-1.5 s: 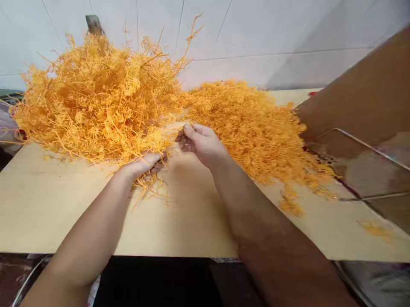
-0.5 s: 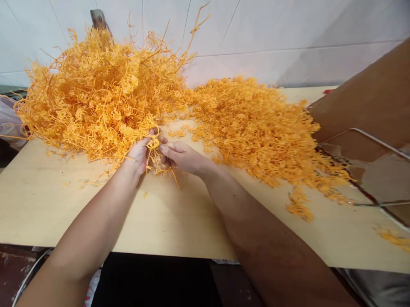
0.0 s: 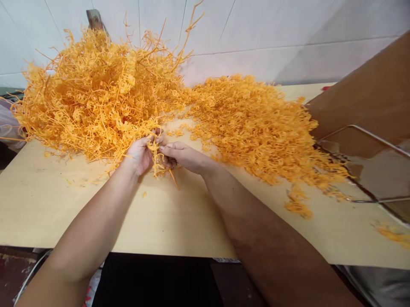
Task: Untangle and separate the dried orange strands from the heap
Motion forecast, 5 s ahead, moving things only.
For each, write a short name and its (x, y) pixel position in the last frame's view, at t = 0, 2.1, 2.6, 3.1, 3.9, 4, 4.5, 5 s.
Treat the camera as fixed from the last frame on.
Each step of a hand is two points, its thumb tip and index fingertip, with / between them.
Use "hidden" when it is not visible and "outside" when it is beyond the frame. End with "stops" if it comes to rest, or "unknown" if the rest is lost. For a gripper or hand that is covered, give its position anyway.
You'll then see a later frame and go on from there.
small bunch of orange strands: (157, 153) hidden (154, 152) (157, 150) (159, 147) (159, 147) (164, 144) (154, 150)
right hand: (156, 149)/(167, 162) (162, 154)/(167, 159) (160, 134)/(166, 141) (173, 132)/(181, 140) (178, 129)/(186, 135) (173, 132)/(182, 136) (172, 131)/(177, 128) (151, 148)/(157, 147)

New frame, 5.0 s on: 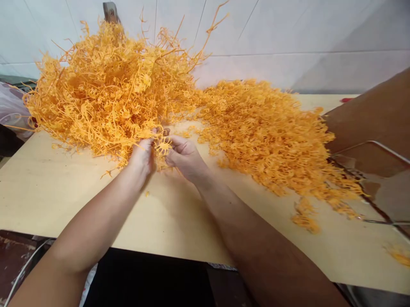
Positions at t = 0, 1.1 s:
small bunch of orange strands: (161, 149) (157, 158)
right hand: (159, 147)/(164, 147) (151, 163)/(161, 172)

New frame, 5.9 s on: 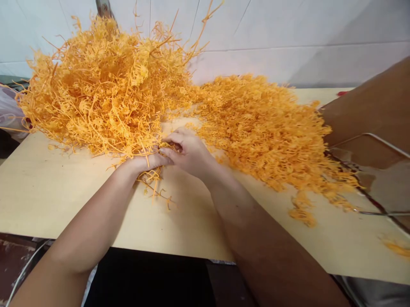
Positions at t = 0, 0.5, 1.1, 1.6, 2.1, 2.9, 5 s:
small bunch of orange strands: (152, 166) (155, 158) (157, 153) (165, 151) (166, 152) (165, 151) (162, 155)
left hand: (176, 159)/(177, 145) (166, 131)/(166, 142) (162, 133)/(164, 138) (173, 140)/(177, 134) (172, 147)/(171, 131) (180, 145)/(182, 143) unknown
right hand: (162, 150)/(164, 149) (172, 131)/(173, 130) (174, 132)/(179, 146) (173, 130)/(172, 133) (176, 128)/(177, 134) (182, 120)/(183, 134) (166, 134)/(172, 143)

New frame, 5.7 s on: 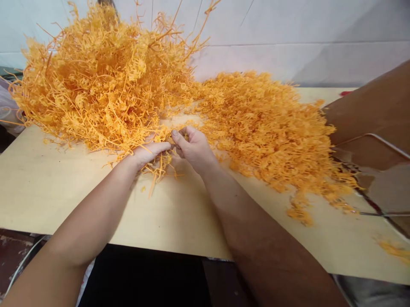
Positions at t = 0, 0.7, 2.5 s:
left hand: (177, 145)/(175, 144) (172, 141)/(170, 144) (172, 133)/(170, 137)
right hand: (168, 130)/(180, 139) (201, 117)/(203, 135) (168, 139)/(176, 148)

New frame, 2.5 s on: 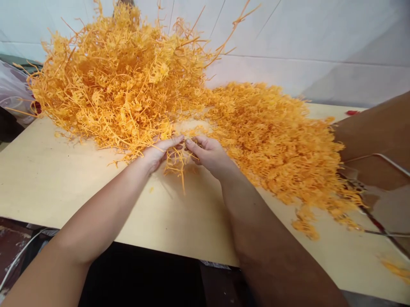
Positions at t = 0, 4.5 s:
small bunch of orange strands: (175, 152) (164, 159)
left hand: (185, 136)/(182, 139) (180, 156)/(171, 156)
right hand: (180, 141)/(187, 151) (207, 136)/(209, 135)

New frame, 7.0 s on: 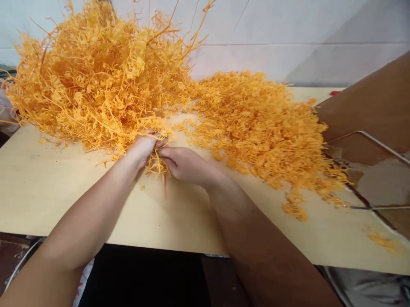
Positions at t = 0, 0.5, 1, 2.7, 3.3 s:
right hand: (164, 160)/(167, 166) (212, 127)/(217, 115) (166, 143)/(173, 152) (193, 126)/(192, 126) (184, 129)/(185, 134)

